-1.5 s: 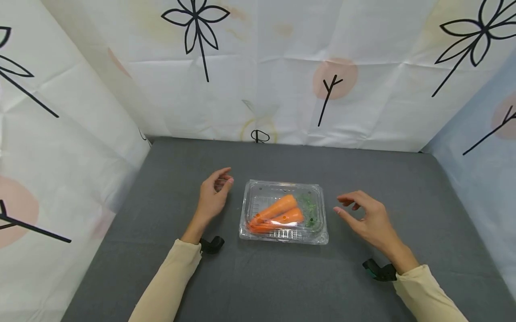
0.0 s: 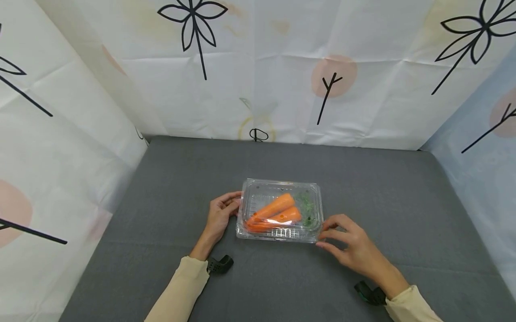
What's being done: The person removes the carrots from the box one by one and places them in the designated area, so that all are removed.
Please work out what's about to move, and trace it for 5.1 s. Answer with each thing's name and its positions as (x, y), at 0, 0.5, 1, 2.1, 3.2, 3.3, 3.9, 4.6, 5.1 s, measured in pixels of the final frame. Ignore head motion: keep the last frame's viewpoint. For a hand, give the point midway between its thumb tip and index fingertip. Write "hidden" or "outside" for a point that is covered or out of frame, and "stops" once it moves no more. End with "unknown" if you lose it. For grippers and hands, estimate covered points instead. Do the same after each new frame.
clear plastic clamshell box lid: (281, 208) (281, 208) (282, 206) (283, 152) (280, 163) stops
right hand: (316, 246) (317, 241) (319, 237) (325, 140) (313, 162) (314, 163) (315, 162) (288, 216) (285, 224)

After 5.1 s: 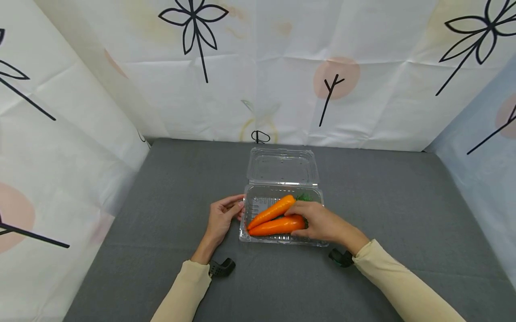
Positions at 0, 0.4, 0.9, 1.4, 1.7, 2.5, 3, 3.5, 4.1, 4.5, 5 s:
darker orange carrot with green top: (281, 225) (281, 225) (289, 204) (339, 186) (377, 182) (416, 192) (413, 190) (409, 191) stops
right hand: (287, 227) (287, 228) (296, 211) (345, 197) (383, 195) (423, 200) (421, 196) (422, 194) (395, 181) (357, 184) (305, 203)

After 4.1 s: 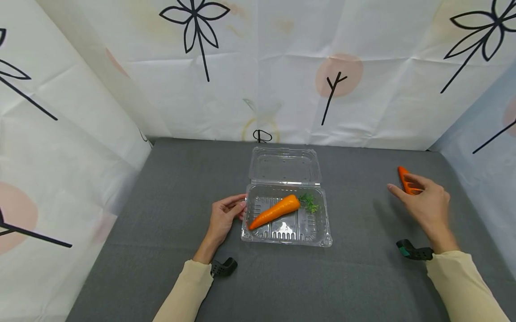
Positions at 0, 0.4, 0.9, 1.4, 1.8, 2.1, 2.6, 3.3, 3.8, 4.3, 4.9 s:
lighter orange carrot with green top: (280, 209) (280, 209) (280, 209) (280, 209) (278, 214) (278, 217) (279, 218) (282, 199) (314, 175) (360, 170) (382, 184)
right hand: (399, 181) (360, 184) (307, 203) (284, 213) (284, 216) (286, 217) (287, 215) (293, 202) (324, 185) (368, 182) (390, 191)

